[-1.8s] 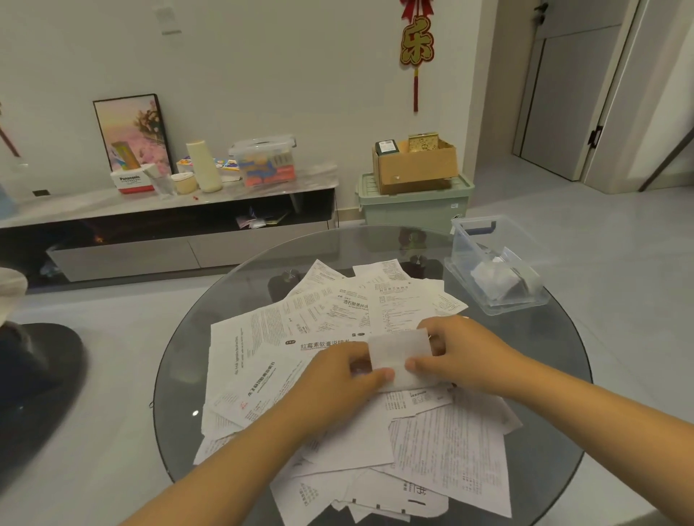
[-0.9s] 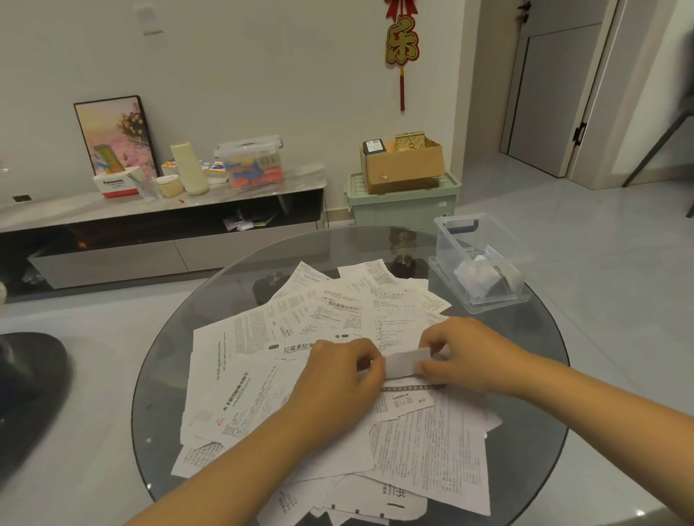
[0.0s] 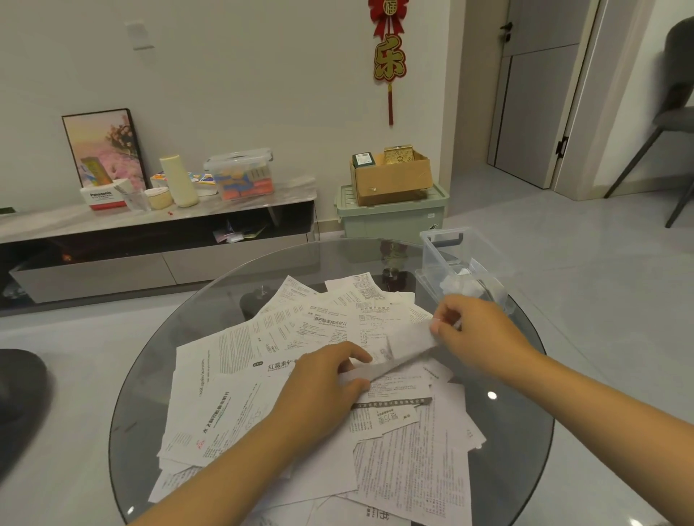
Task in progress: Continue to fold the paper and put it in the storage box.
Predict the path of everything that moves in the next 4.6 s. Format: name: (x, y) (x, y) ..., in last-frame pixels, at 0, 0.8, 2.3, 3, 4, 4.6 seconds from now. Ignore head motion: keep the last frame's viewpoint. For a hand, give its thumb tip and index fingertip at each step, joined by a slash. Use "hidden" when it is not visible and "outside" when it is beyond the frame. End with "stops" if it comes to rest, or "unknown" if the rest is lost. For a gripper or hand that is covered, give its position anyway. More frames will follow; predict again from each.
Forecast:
small white paper slip with green logo: (412, 339) hidden (467, 346) (483, 343) stops
small white paper slip with green logo: (371, 371) (392, 377) (419, 381) (392, 386) (363, 391) (370, 390)
left hand: (370, 375)/(375, 359) (388, 390)/(395, 380) (434, 397)/(424, 347) (373, 379)/(392, 384) (363, 390)/(369, 374) (360, 387)/(367, 360)
right hand: (433, 318)/(433, 326) (405, 376)/(402, 349) (477, 334)/(470, 320) (410, 374)/(397, 379) (363, 394)/(357, 373) (382, 380)/(363, 351)

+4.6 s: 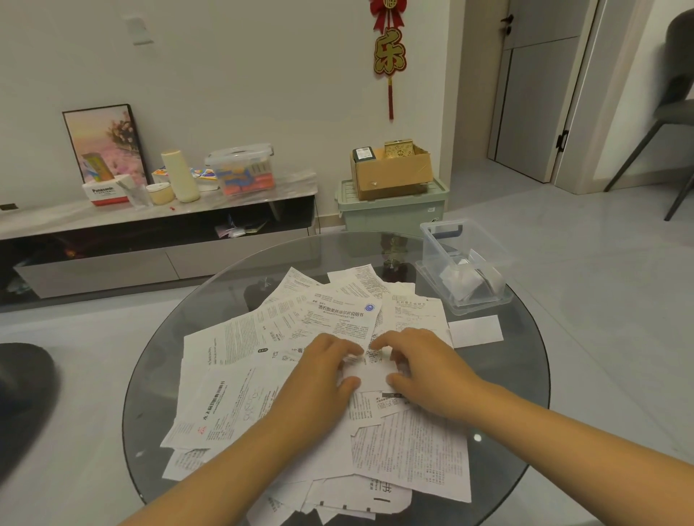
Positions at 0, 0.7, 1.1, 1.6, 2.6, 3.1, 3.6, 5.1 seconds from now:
small white paper slip with green logo: (372, 374) (407, 341) (473, 329) (466, 333) (478, 331) stops
small printed receipt: hidden hidden hidden hidden hidden hidden (363, 390) (320, 345)
left hand: (363, 372)/(369, 346) (400, 345)/(400, 318) (455, 363)/(462, 326) (475, 373)/(463, 335) (358, 368)/(341, 322) (347, 407)/(330, 336) (362, 403)/(361, 334) (300, 364)/(299, 331)
right hand: (384, 365)/(365, 338) (418, 329)/(415, 324) (487, 318)/(480, 312) (475, 321)/(473, 310) (377, 346)/(368, 322) (351, 364)/(336, 335) (360, 378)/(347, 372) (335, 351)/(326, 317)

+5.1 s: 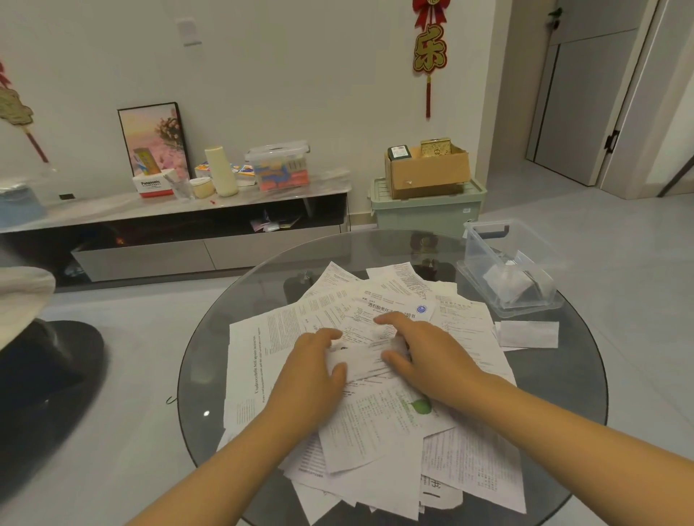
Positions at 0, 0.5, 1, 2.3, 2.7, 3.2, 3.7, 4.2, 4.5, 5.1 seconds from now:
small printed receipt: (363, 338) (359, 365) (369, 331) (559, 310) (554, 329) (547, 319) (531, 323) (524, 319) (541, 319) (587, 321)
left hand: (344, 356)/(342, 324) (366, 366)/(359, 349) (364, 327)/(368, 331) (502, 332)/(524, 311) (514, 353)/(529, 324) (523, 359)/(535, 328) (488, 383)/(486, 335) (479, 320)/(482, 324) (459, 300)/(468, 300) (461, 309)/(464, 270)
right hand: (379, 345)/(370, 311) (365, 365)/(360, 345) (366, 326)/(365, 332) (536, 310)/(520, 303) (524, 326)/(507, 317) (510, 330)/(488, 319) (509, 324)/(498, 319) (516, 313)/(500, 311) (495, 331)/(469, 319) (483, 344)/(484, 362)

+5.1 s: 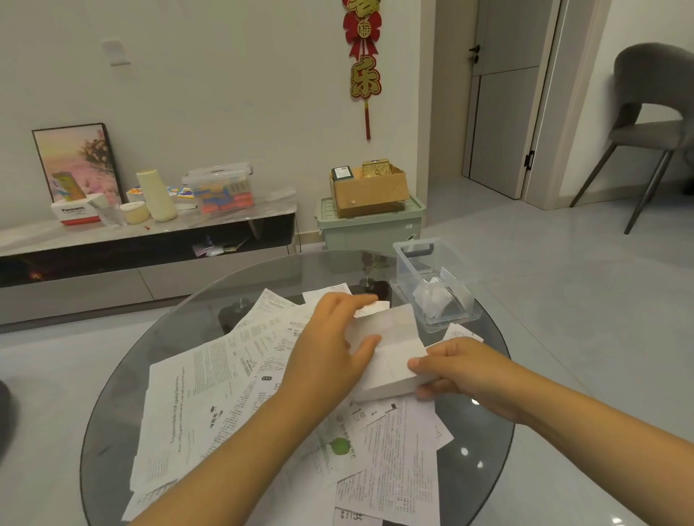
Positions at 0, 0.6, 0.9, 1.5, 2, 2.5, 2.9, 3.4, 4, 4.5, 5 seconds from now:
long white receipt: (387, 351) (397, 384) (389, 412) (394, 411) (403, 427) (418, 363) (457, 331) (450, 352) (442, 347) (438, 346) (432, 345)
white paper slip with green leaf logo: (338, 448) (338, 448) (338, 448) (338, 448) (338, 448) (338, 448) (338, 448) (338, 448) (338, 448) (338, 448) (307, 465)
left hand: (380, 332)/(381, 293) (379, 404)/(380, 405) (368, 397)/(373, 401) (386, 410)/(386, 396) (407, 420)/(399, 395) (405, 357)/(419, 358) (418, 365)/(439, 350) (407, 366)/(429, 358) (394, 363)/(414, 362) (360, 371)/(380, 374) (311, 414)/(305, 374)
right hand: (405, 364)/(410, 380) (412, 385)/(412, 362) (392, 402)/(390, 392) (389, 414)/(380, 382) (397, 408)/(404, 405) (411, 362)/(410, 360) (462, 319)/(446, 306) (453, 355)/(436, 337) (437, 353)/(427, 329) (397, 352)/(387, 320) (333, 387)/(320, 360)

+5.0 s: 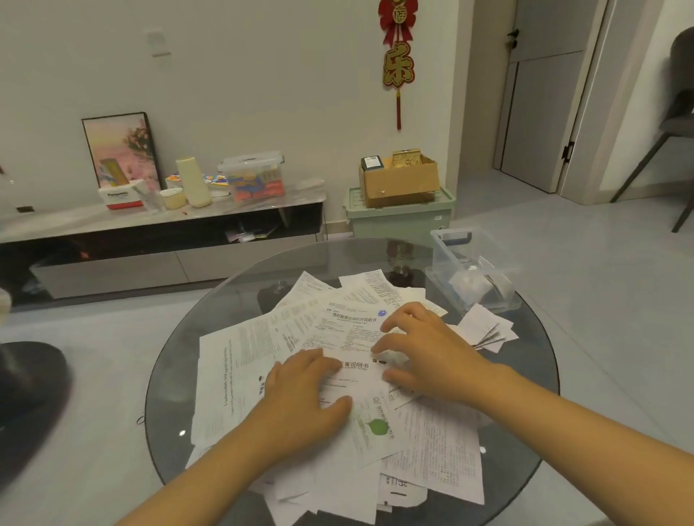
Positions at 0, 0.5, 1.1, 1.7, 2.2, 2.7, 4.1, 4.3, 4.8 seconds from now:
white paper slip with green leaf logo: (356, 432) (361, 436) (387, 380) (374, 381) (371, 392) (377, 384) (487, 310) (492, 314) (485, 334)
left hand: (354, 388)/(346, 352) (363, 422)/(343, 355) (397, 412)/(375, 331) (362, 373)/(360, 355) (376, 395)/(376, 384) (377, 385)/(374, 355) (466, 352)/(479, 317) (463, 325)/(457, 308) (492, 347)/(473, 321)
right hand: (374, 365)/(361, 339) (357, 408)/(369, 398) (415, 355)/(410, 349) (409, 356)/(389, 344) (386, 379)/(386, 385) (381, 386)/(372, 354) (507, 323)/(491, 317) (514, 322)/(502, 319) (492, 329)/(486, 308)

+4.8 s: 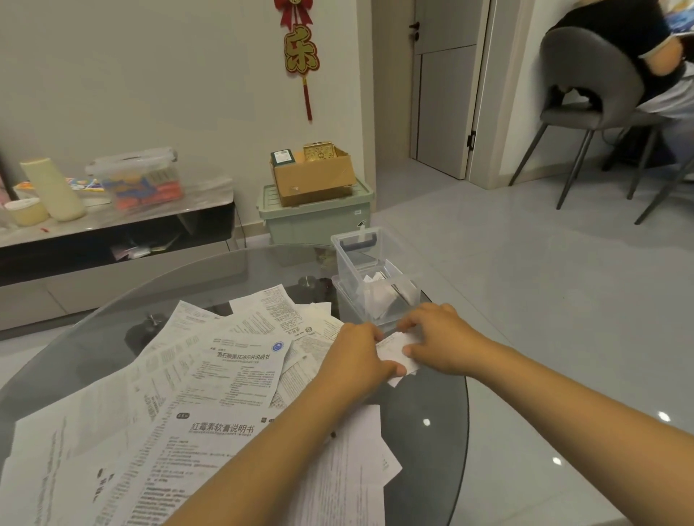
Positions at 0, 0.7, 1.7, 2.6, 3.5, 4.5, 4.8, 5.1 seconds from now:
white paper slip with green leaf logo: (396, 350) (406, 347) (409, 349) (406, 342) (416, 323) (383, 237) (401, 231) (403, 237)
left hand: (403, 365)/(383, 336) (413, 365)/(398, 337) (414, 368)/(403, 339) (397, 343)/(404, 318) (402, 344)/(400, 327) (375, 243)/(381, 249) (371, 245)/(398, 249) (385, 252)/(405, 268)
right hand: (403, 342)/(396, 317) (404, 362)/(399, 329) (403, 366)/(402, 338) (413, 336)/(407, 300) (416, 327)/(411, 327) (373, 252)/(381, 247) (415, 235)/(414, 236) (417, 243)/(414, 247)

